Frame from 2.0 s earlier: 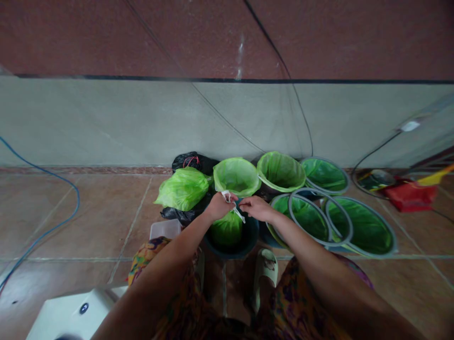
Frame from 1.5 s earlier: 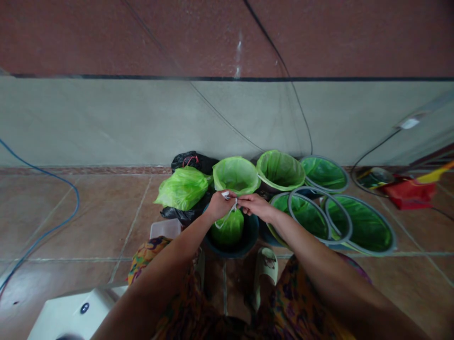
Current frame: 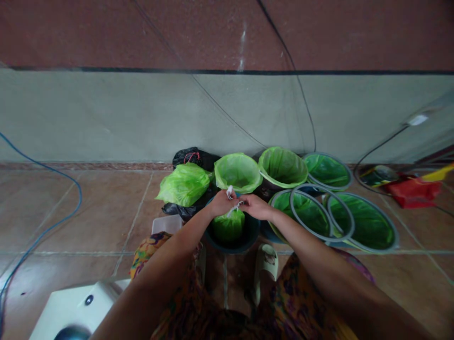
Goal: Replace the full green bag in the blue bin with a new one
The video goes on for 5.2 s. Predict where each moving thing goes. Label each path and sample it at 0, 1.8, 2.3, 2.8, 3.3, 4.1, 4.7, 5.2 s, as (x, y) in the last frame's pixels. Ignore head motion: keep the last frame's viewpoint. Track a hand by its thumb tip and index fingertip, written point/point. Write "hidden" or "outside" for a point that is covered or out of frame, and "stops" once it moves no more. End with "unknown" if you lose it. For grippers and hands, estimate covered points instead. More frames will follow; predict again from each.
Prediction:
full green bag with white drawstring: (229, 225) (229, 226) (209, 201) (180, 170) (182, 175) stops
left hand: (238, 202)/(235, 204) (243, 209)/(241, 206) (195, 161)/(197, 160) (185, 193)/(181, 179) (192, 195)/(191, 186) (141, 298)/(152, 279) outside outside
right hand: (238, 208)/(235, 208) (238, 227)/(233, 209) (203, 169)/(201, 171) (197, 171)/(200, 161) (183, 178)/(186, 167) (178, 203)/(181, 196) (135, 326)/(138, 306) outside

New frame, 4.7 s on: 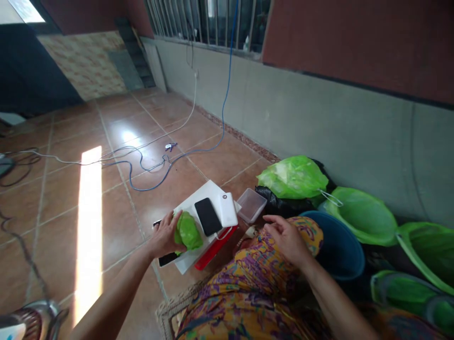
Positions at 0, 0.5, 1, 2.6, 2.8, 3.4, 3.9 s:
roll of green bags: (188, 231) (186, 232) (191, 230) (318, 265) (346, 303) (352, 330) (359, 329)
left hand: (183, 247)/(181, 212) (188, 222)/(188, 210) (202, 212)/(195, 217) (286, 254)/(309, 285) (304, 281)/(309, 330) (352, 324)/(376, 300) (353, 300)/(376, 297)
right hand: (265, 224)/(262, 218) (236, 236)/(232, 232) (201, 248)/(201, 233) outside/(346, 323) outside unknown

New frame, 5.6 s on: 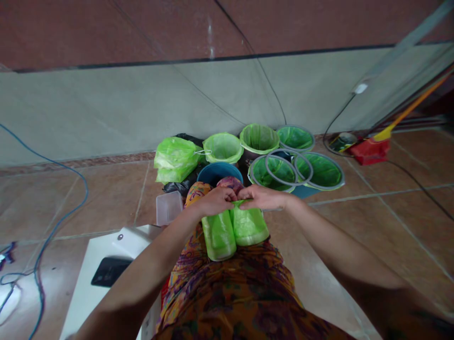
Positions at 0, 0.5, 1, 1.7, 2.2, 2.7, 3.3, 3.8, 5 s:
new empty green bag: (250, 225) (249, 224) (250, 225) (250, 223) (251, 224) (251, 228) (252, 227) (253, 230) (258, 233)
left hand: (234, 207)/(235, 207) (237, 204)/(233, 209) (237, 202)/(235, 206) (236, 198)/(237, 205) (239, 213)/(236, 210) (239, 212)/(237, 214) (239, 218)/(241, 212) (241, 223)/(238, 220) (244, 231)/(246, 228)
right hand: (239, 210)/(240, 208) (237, 204)/(242, 208) (237, 202)/(239, 206) (242, 194)/(241, 202) (243, 209)/(240, 202) (239, 216)/(248, 217) (244, 214)/(244, 216) (242, 225)/(246, 224) (250, 224)/(250, 223)

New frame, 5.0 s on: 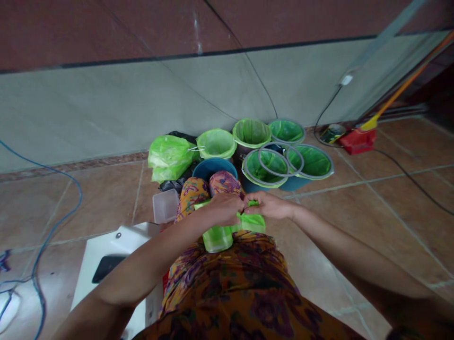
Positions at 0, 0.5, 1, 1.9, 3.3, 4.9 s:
roll of green bags: (216, 232) (216, 234) (216, 234) (213, 227) (107, 310) (74, 311)
new empty green bag: (251, 221) (251, 225) (252, 224) (248, 231) (206, 244) (202, 214)
left hand: (237, 221)/(239, 218) (236, 223)/(234, 226) (231, 219)/(231, 224) (214, 235)/(210, 225) (88, 310)/(54, 332) (170, 190)/(175, 191)
right hand: (243, 214)/(243, 213) (239, 227)/(240, 227) (243, 222)/(246, 223) (222, 230)/(227, 235) (165, 232)/(172, 229) (193, 203)/(197, 209)

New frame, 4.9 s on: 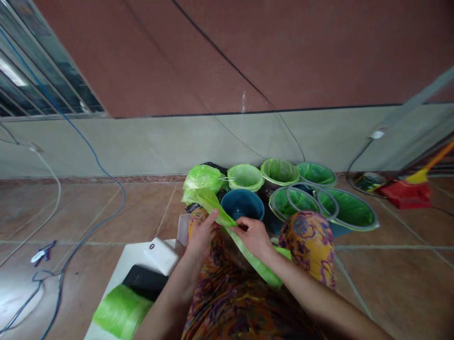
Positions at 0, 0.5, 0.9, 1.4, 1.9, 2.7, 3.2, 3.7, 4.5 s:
new empty green bag: (240, 238) (232, 235) (226, 233) (228, 226) (225, 236) (210, 237) (195, 257) (197, 238) (228, 225)
right hand: (231, 226)/(234, 233) (269, 199)/(274, 205) (234, 216)/(235, 216) (241, 212)/(247, 207) (241, 214)/(240, 216) (243, 214)/(246, 222) (218, 223)/(209, 238) (244, 206)/(245, 211) (226, 214)/(229, 214)

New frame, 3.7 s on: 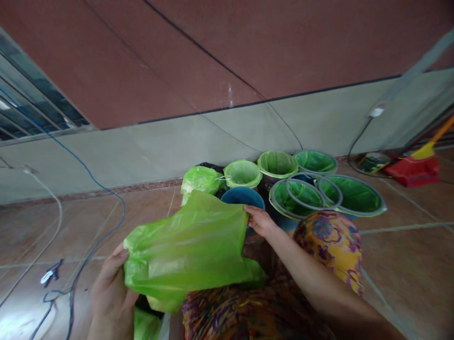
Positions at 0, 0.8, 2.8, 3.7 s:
new empty green bag: (192, 250) (222, 233) (241, 206) (275, 217)
left hand: (137, 252)/(138, 244) (231, 207)/(222, 214) (193, 218)/(194, 210) (219, 222)/(217, 223)
right hand: (240, 208)/(242, 212) (219, 221)/(223, 220) unknown

